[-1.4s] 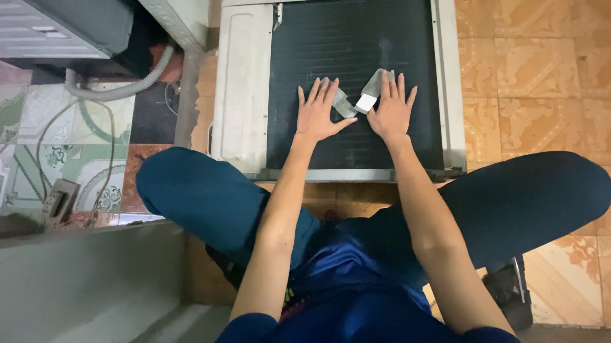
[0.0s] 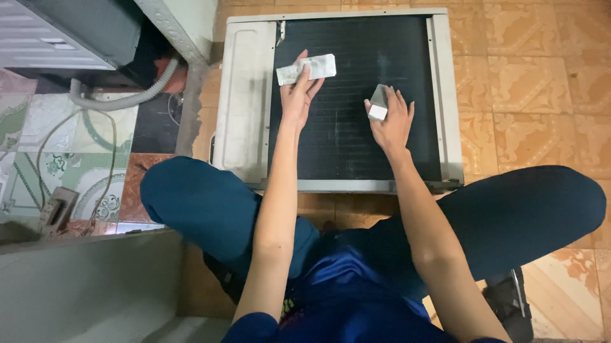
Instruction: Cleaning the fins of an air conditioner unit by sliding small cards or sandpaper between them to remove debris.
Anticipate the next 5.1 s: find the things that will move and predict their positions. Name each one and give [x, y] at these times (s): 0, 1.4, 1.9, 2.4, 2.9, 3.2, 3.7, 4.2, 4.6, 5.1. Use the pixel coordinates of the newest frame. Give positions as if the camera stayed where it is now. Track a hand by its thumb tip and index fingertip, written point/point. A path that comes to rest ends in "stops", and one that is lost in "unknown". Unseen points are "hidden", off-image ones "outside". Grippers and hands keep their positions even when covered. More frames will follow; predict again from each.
small worn pale-grey plastic card: [306, 70] [338, 83] [335, 81] [342, 109] [332, 114] stops
translucent grey plastic card with white label: [379, 102] [394, 85] [394, 90] [369, 105] [365, 113] [367, 110] [349, 128] [329, 219] [349, 180] [331, 204]
left hand: [307, 70]/[305, 54] [361, 84]/[351, 67] [350, 79]/[348, 64] [340, 107]/[349, 81] [318, 112]/[329, 78] [320, 119]/[322, 86] stops
right hand: [366, 102]/[385, 87] [369, 78]/[369, 87] [369, 83]/[379, 81] [368, 99]/[369, 78] [371, 119]/[379, 85] [370, 116]/[384, 86] [340, 126]/[340, 132] [307, 219]/[316, 232] [328, 183]/[326, 185] [316, 212]/[314, 209]

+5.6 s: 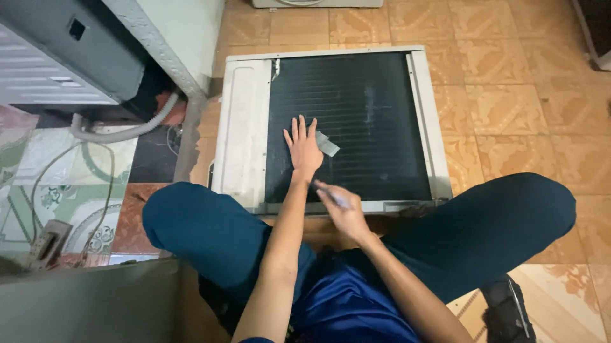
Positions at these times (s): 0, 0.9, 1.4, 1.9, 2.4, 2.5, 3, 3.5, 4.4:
translucent grey plastic card with white label: [333, 196] [312, 218] [310, 242] [302, 215] [299, 220] [304, 210] [301, 215] stops
left hand: [312, 146]/[314, 119] [313, 149]/[314, 121] [315, 147]/[317, 120] [316, 146]/[317, 121] [316, 149]/[317, 122] [316, 148]/[317, 122] [324, 154]/[312, 114] [322, 149]/[313, 114] [328, 131]/[320, 113]
right hand: [317, 194]/[314, 190] [301, 220]/[294, 203] [286, 232]/[284, 220] [290, 211]/[278, 196] [289, 219]/[278, 202] [293, 209]/[286, 190] [289, 215]/[282, 211] stops

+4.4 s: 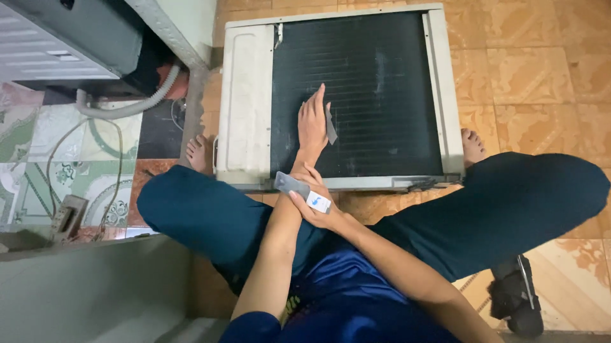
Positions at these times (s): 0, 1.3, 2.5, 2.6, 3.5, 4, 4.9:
small worn pale-grey plastic card: [329, 122] [328, 123] [310, 117] [315, 122] [321, 118] [321, 114] [321, 109]
translucent grey plastic card with white label: [304, 192] [304, 194] [378, 121] [377, 112] [373, 113] [377, 113] [388, 107]
left hand: [332, 104]/[323, 83] [332, 108]/[326, 95] [324, 107]/[324, 102] [330, 111]/[328, 105] [335, 107]/[337, 109] [319, 102]/[335, 95] [322, 98]/[336, 85]
right hand: [290, 191]/[286, 189] [292, 190]/[280, 174] [354, 118]/[364, 121] [353, 110]/[358, 117] [353, 109]/[349, 128] [350, 108]/[353, 118] [366, 104]/[370, 102]

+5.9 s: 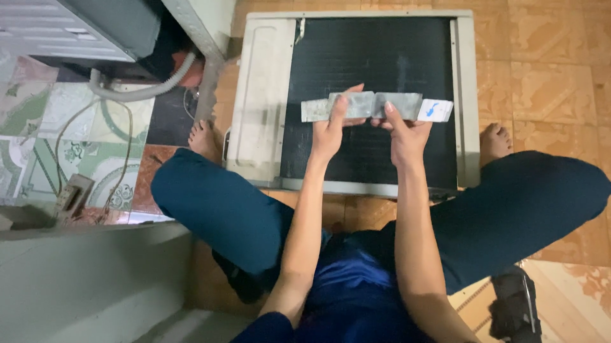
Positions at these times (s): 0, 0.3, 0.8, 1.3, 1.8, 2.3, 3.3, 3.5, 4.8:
small worn pale-grey plastic card: [338, 107] [330, 106] [332, 108] [332, 108] [328, 107] [330, 126] [339, 114] [336, 113] [341, 111]
translucent grey plastic card with white label: [412, 108] [413, 105] [414, 114] [410, 114] [408, 112] [391, 121] [408, 115] [411, 113] [381, 123]
left hand: [349, 101]/[358, 86] [354, 104]/[351, 86] [357, 104]/[354, 89] [354, 102]/[356, 87] [343, 93]/[349, 88] [351, 107]/[361, 110] [354, 102]/[359, 94] [350, 102]/[358, 94] [346, 95]/[367, 82]
right hand: [387, 104]/[397, 98] [395, 102]/[396, 108] [393, 108]/[399, 89] [390, 109]/[404, 86] [388, 107]/[394, 97] [381, 107]/[377, 114] [387, 104]/[392, 107] [393, 101]/[397, 104] [350, 128]/[373, 108]

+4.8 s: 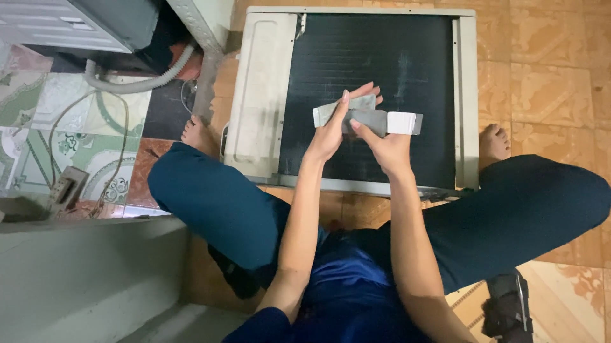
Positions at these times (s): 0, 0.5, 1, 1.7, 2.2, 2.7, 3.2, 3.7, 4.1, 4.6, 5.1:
small worn pale-grey plastic card: [344, 110] [336, 105] [328, 108] [335, 107] [334, 107] [335, 104] [339, 95] [339, 93] [340, 93] [342, 86] [344, 89]
translucent grey plastic card with white label: [384, 123] [403, 115] [415, 115] [407, 109] [393, 108] [391, 111] [392, 112] [391, 112] [391, 114] [391, 113] [384, 113]
left hand: [349, 94]/[371, 81] [340, 88]/[366, 77] [332, 92]/[349, 78] [357, 101]/[347, 114] [346, 101]/[344, 117] [347, 99]/[342, 118] [347, 92]/[338, 112] [347, 92]/[339, 111] [346, 90]/[339, 110] [349, 91]/[342, 106] [350, 97]/[339, 95]
right hand: [352, 127]/[376, 108] [374, 117]/[399, 97] [391, 107]/[398, 99] [387, 107]/[388, 116] [381, 108]/[377, 125] [381, 109]/[376, 122] [380, 111]/[376, 126] [380, 111]/[375, 126] [379, 113]/[375, 128] [379, 111]/[375, 128] [375, 112]/[373, 124]

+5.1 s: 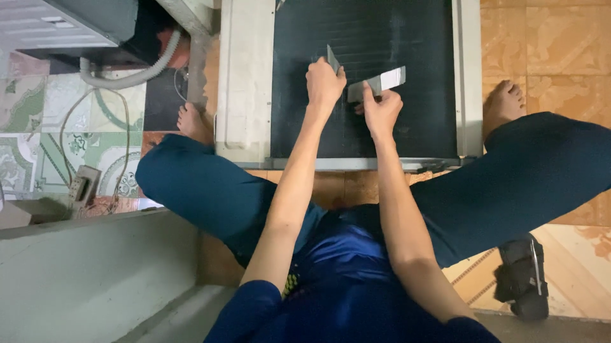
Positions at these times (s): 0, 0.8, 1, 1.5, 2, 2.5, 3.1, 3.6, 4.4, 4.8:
small worn pale-grey plastic card: [332, 61] [329, 55] [330, 55] [333, 56] [333, 60] [332, 60] [332, 59] [332, 68] [336, 91] [309, 76]
translucent grey plastic card with white label: [376, 84] [366, 68] [365, 68] [368, 69] [369, 70] [365, 67] [368, 69] [387, 72] [384, 75] [390, 76]
left hand: [340, 69]/[328, 68] [337, 66]/[324, 62] [338, 66]/[326, 62] [340, 67]/[328, 63] [339, 72]/[329, 69] [339, 73]/[329, 70] [339, 73]/[330, 67] [340, 79]/[330, 75] [340, 100]/[332, 100] [325, 72]/[318, 77]
right hand: [365, 83]/[365, 97] [354, 69]/[357, 83] [353, 69]/[357, 84] [356, 70]/[358, 84] [358, 72]/[360, 88] [352, 74]/[362, 87] [357, 71]/[364, 87] [375, 71]/[373, 86] [372, 75]/[373, 89] [376, 71]/[372, 94]

